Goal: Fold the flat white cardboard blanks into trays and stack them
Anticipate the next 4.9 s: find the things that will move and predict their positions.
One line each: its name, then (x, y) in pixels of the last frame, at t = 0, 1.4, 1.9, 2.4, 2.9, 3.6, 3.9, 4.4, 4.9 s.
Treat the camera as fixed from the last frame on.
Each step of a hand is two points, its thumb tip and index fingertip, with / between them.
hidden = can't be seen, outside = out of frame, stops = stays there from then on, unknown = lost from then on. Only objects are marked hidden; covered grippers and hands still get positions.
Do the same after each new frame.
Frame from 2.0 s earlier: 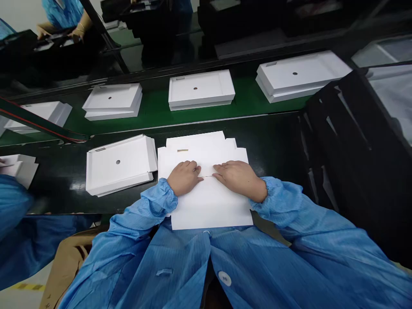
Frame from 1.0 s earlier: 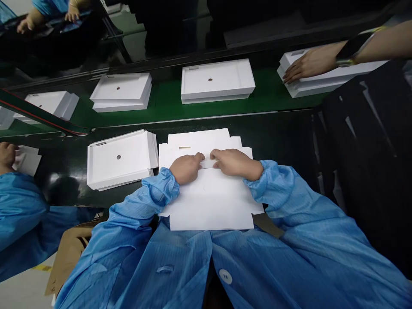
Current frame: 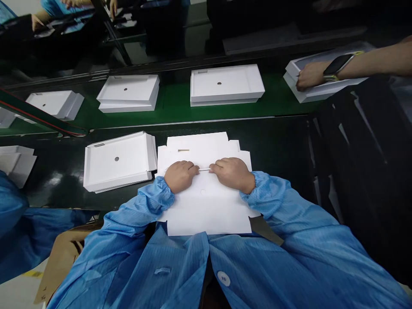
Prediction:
left hand: (197, 171)/(197, 169) (190, 169)/(194, 166) (189, 169)/(192, 163) (176, 173)/(179, 164) (172, 171)/(174, 166) (171, 172)/(175, 166) (170, 174)/(175, 163) (170, 174)/(173, 166) (169, 172)/(173, 170)
right hand: (210, 169)/(212, 170) (219, 168)/(215, 162) (220, 168)/(215, 159) (219, 168)/(215, 158) (174, 177)/(176, 164) (175, 173)/(176, 167) (174, 175)/(174, 165) (175, 174)/(176, 169) (175, 173)/(179, 173)

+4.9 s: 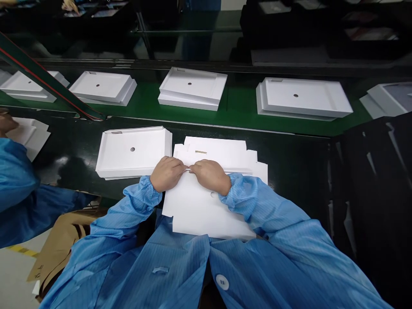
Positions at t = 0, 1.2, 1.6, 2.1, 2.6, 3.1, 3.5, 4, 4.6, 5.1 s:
left hand: (184, 169)/(187, 168) (198, 170)/(200, 171) (195, 168)/(196, 170) (191, 169)/(193, 171) stops
right hand: (190, 170)/(191, 171) (204, 174)/(207, 175) (223, 171)/(223, 174) (232, 174)/(230, 170) (237, 170)/(234, 171) (236, 170)/(234, 172) (236, 169)/(236, 164) (238, 169)/(236, 171) (236, 170)/(233, 168) (236, 170)/(232, 171)

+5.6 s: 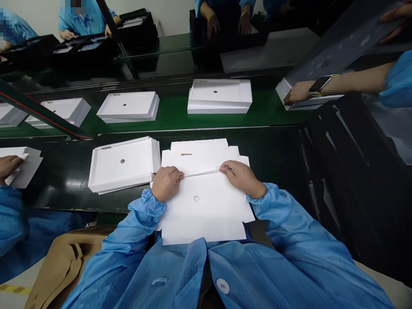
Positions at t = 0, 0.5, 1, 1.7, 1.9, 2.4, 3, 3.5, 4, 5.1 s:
white cardboard tray blank: (196, 198) (196, 198) (197, 197) (197, 196) (196, 197) (195, 197) (194, 193) (195, 192) (199, 192) (209, 193)
right hand: (222, 168)/(221, 170) (220, 172)/(221, 173) (221, 174)/(217, 165) (221, 171)/(219, 172) (219, 174)/(214, 169) (216, 174)/(214, 173) (220, 170)/(222, 168) (223, 165)/(226, 169) (212, 173)/(213, 165) (198, 173)/(202, 172)

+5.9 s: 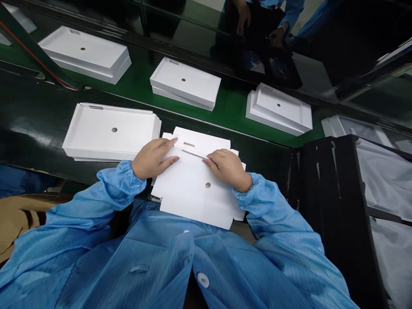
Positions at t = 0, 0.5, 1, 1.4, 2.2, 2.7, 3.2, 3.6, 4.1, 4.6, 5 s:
white cardboard tray blank: (207, 185) (203, 163) (196, 172) (188, 175) (189, 180) (190, 178) stops
left hand: (176, 157)/(179, 143) (184, 128)/(185, 119) (184, 138)/(186, 130) (179, 140)/(182, 139) (192, 158)/(193, 147) (189, 149)/(192, 148) (192, 142)/(195, 136) (192, 144)/(194, 137) (196, 142)/(196, 139) (192, 142)/(192, 139) (191, 143)/(192, 139)
right hand: (205, 159)/(206, 162) (225, 149)/(227, 143) (219, 145)/(219, 139) (212, 149)/(214, 143) (199, 157)/(200, 148) (198, 153)/(201, 149) (201, 141)/(198, 138) (199, 146)/(201, 139) (205, 143)/(202, 141) (215, 146)/(213, 146) (211, 148)/(208, 142)

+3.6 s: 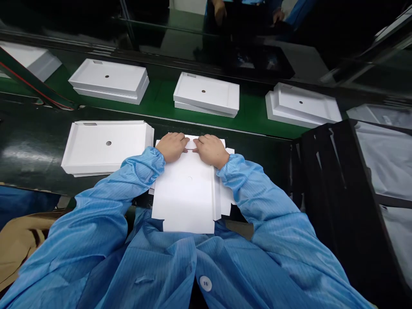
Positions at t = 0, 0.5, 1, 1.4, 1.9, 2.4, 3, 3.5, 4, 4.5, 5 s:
white cardboard tray blank: (189, 181) (191, 179) (189, 180) (189, 180) (191, 181) (191, 183) (193, 183) (193, 184) (206, 167) (187, 182) (186, 185)
left hand: (187, 148)/(188, 141) (189, 146)/(190, 143) (185, 147)/(186, 144) (183, 148)/(186, 144) (180, 148)/(180, 146) (180, 148)/(182, 150) (175, 150)/(182, 149) (176, 151)/(181, 150) (176, 172)/(178, 155) (170, 158)/(175, 150) (168, 163)/(173, 163)
right hand: (194, 149)/(195, 142) (199, 146)/(196, 144) (209, 148)/(207, 148) (204, 150)/(202, 145) (211, 150)/(207, 150) (207, 153)/(205, 145) (209, 151)/(212, 154) (209, 152)/(213, 157) (240, 145)/(241, 149) (219, 164)/(221, 158) (215, 165)/(214, 159)

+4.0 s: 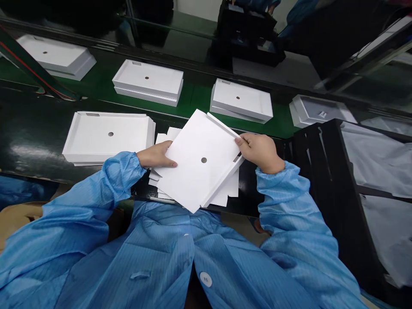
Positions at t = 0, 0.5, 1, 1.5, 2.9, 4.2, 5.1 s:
white cardboard tray blank: (204, 160) (185, 175) (185, 177) (184, 183) (185, 184) (188, 185) (196, 190)
left hand: (176, 164)/(178, 149) (170, 151)/(175, 144) (168, 155)/(173, 156) (178, 180)/(175, 176) (181, 168)/(184, 170) (183, 162)/(181, 160) (174, 172)/(178, 166)
right hand: (237, 140)/(238, 145) (217, 158)/(218, 152) (213, 159)/(212, 154) (205, 181)/(213, 176) (200, 168)/(202, 172) (206, 163)/(207, 164) (184, 172)/(181, 164)

